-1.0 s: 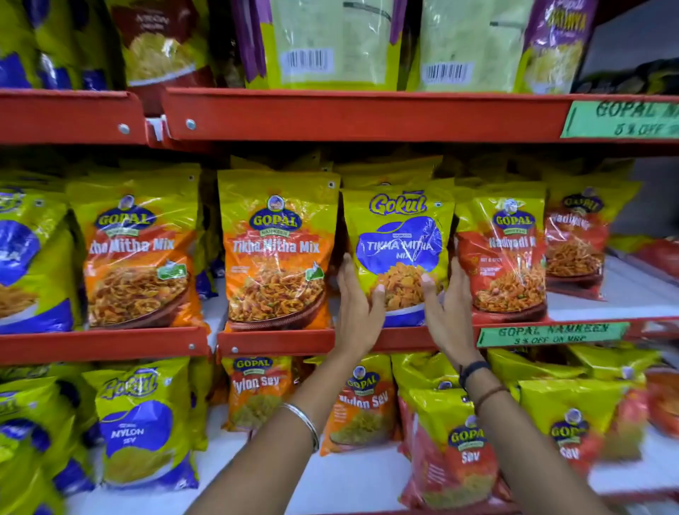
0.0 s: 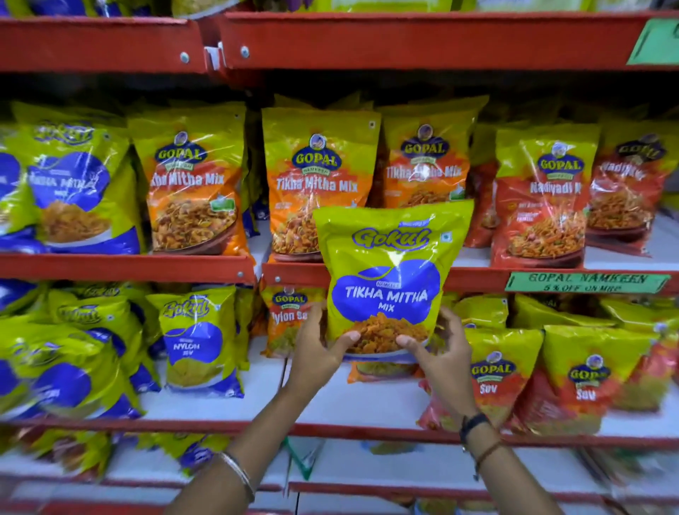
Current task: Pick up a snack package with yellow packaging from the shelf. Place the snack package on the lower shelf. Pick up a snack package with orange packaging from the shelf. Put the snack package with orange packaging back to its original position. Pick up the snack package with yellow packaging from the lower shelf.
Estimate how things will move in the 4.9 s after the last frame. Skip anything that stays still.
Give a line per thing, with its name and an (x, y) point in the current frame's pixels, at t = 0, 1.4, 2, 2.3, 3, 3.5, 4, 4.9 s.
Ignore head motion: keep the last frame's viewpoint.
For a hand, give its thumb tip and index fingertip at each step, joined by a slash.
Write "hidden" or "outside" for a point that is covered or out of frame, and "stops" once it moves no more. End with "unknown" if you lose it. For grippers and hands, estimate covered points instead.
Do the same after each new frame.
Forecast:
yellow and blue Gokul Tikha Mitha Mix packet: (387, 285) (330, 362) (330, 362) (330, 362) (330, 362) (330, 362) (330, 362) (326, 357)
orange Gopal Tikha Mitha Mix packet: (193, 183) (184, 179) (185, 179) (184, 209) (229, 246) (441, 176) (439, 188) (435, 195)
left hand: (358, 331)/(344, 304) (171, 212)/(154, 197) (160, 232)/(140, 205) (151, 260)/(147, 242) (191, 289)/(187, 269) (390, 231)/(354, 191) (424, 218)/(395, 202) (305, 367)/(282, 342)
right hand: (398, 337)/(424, 308) (220, 219)/(235, 204) (202, 234)/(226, 202) (196, 264)/(232, 243) (235, 299)/(263, 278) (430, 228)/(460, 204) (452, 234)/(468, 213) (339, 364)/(349, 354)

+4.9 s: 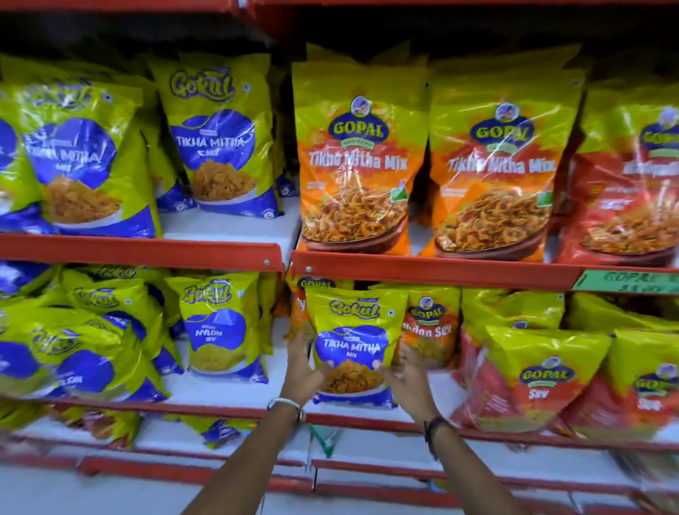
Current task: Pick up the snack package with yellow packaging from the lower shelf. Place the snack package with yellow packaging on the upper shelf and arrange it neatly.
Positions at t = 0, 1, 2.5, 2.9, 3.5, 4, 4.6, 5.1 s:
yellow and blue Gokul Tikha Mitha Mix packet: (353, 345) (288, 278) (225, 165) (223, 168) (208, 165) (213, 159) (208, 164) (208, 164)
orange Gopal Tikha Mitha Mix packet: (499, 168) (499, 168) (499, 168) (499, 168) (499, 168) (499, 168) (499, 168) (481, 177)
left hand: (335, 361)/(310, 332) (226, 337)/(228, 315) (185, 200)/(176, 187) (151, 93)/(147, 112) (155, 138)/(147, 108) (197, 179)/(179, 138) (355, 188)/(351, 145) (419, 153)/(417, 129)
right hand: (372, 361)/(383, 349) (269, 337)/(292, 319) (216, 187)/(238, 192) (251, 89)/(268, 113) (231, 114)/(256, 91) (221, 170)/(242, 132) (368, 189)/(383, 151) (505, 160)/(514, 132)

